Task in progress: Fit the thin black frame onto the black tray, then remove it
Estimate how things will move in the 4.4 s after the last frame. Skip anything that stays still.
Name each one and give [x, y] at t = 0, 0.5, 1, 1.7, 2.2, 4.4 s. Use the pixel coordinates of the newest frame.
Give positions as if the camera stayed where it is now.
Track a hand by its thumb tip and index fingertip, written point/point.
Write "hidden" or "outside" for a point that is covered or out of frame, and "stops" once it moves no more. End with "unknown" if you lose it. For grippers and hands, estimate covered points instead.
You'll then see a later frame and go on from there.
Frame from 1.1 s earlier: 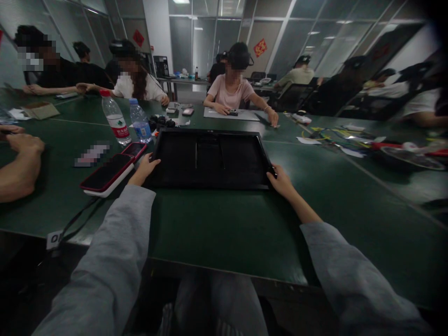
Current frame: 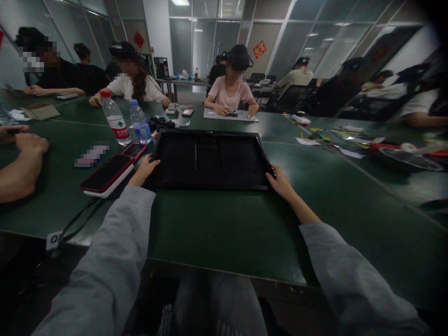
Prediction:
thin black rectangular frame: [209, 161] [210, 160] [210, 160] [209, 161] [209, 162] [363, 173]
black plastic tray: [209, 161] [209, 161] [209, 161] [209, 162] [209, 163] [361, 171]
left hand: [160, 161]/[156, 153] [159, 160]/[158, 154] [155, 159]/[153, 154] [156, 157]/[152, 156] [156, 158]/[154, 158] [160, 157]/[161, 162]
right hand: [264, 173]/[266, 164] [265, 172]/[267, 163] [266, 170]/[267, 161] [264, 173]/[265, 163] [267, 176]/[268, 165] [371, 195]/[403, 193]

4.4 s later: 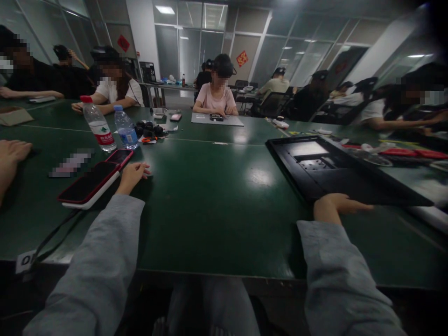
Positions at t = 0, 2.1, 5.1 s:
thin black rectangular frame: [332, 172] [207, 162] [207, 133]
black plastic tray: [330, 170] [335, 171] [269, 155]
left hand: [147, 163]/[149, 168] [153, 167]/[152, 164] [167, 166]/[160, 164]
right hand: [339, 191]/[363, 188] [258, 176]/[261, 170] [277, 166]/[285, 150]

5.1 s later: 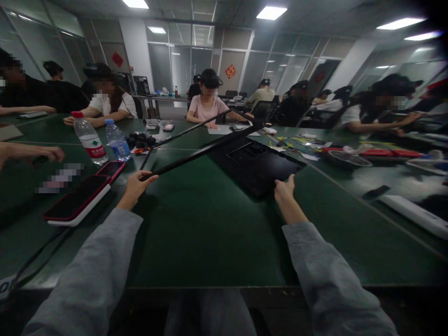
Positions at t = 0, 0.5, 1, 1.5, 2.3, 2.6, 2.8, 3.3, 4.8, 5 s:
thin black rectangular frame: [197, 142] [208, 152] [216, 160] [217, 164] [208, 167] [208, 166] [208, 167] [207, 168] [203, 170] [204, 170]
black plastic tray: [251, 161] [208, 168] stops
left hand: [159, 175]/[152, 174] [166, 180]/[159, 176] [178, 181]/[172, 177] [179, 182]/[175, 178] [159, 174]/[157, 171] [156, 174]/[155, 171] [157, 174]/[155, 172] [157, 175]/[153, 172] [173, 177]/[170, 166] [175, 180]/[172, 169]
right hand: [265, 170]/[272, 155] [282, 159]/[273, 157] [267, 176]/[271, 165] [267, 176]/[270, 166] [261, 177]/[261, 167] stops

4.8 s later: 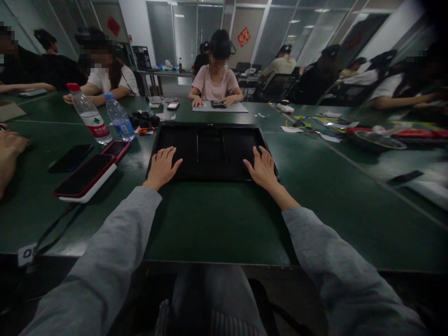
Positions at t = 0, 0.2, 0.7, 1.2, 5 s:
thin black rectangular frame: [211, 151] [211, 152] [210, 153] [212, 159] [223, 128]
black plastic tray: [211, 152] [211, 152] [210, 154] [212, 160] [337, 157]
left hand: [179, 159]/[175, 147] [181, 163]/[177, 151] [157, 154]/[153, 150] [157, 158]/[156, 153] [159, 147]/[158, 153]
right hand: [244, 160]/[252, 146] [244, 161]/[251, 147] [268, 155]/[274, 150] [267, 165]/[265, 155] [281, 152]/[293, 143]

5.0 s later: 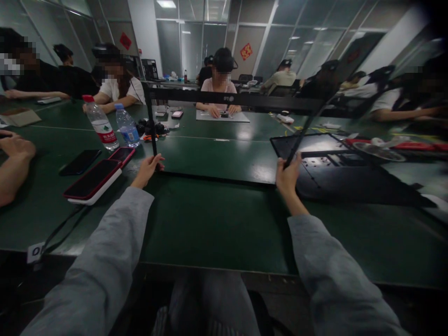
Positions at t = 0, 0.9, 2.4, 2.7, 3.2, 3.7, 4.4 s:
thin black rectangular frame: [224, 138] [208, 164] [208, 164] [212, 139] [217, 132] [217, 141] [219, 143]
left hand: [163, 154]/[162, 160] [159, 168]/[156, 171] [158, 167]/[156, 167] [152, 156]/[149, 150] [151, 154]/[145, 146] [152, 155]/[144, 149] [159, 165]/[157, 157]
right hand: [279, 161]/[292, 154] [261, 174]/[263, 173] [263, 173]/[262, 169] [271, 164]/[274, 157] [279, 160]/[280, 157] [267, 165]/[270, 161] [268, 166]/[271, 162]

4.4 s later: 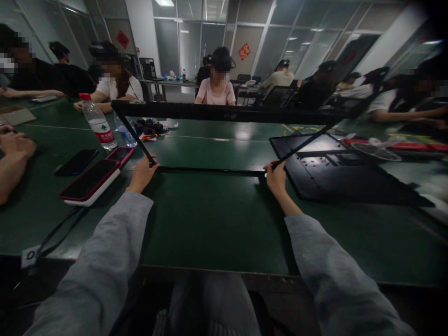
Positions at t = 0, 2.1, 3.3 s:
thin black rectangular frame: [219, 143] [225, 160] [210, 146]
left hand: [158, 165]/[156, 157] [172, 172]/[171, 173] [156, 159]/[151, 157]

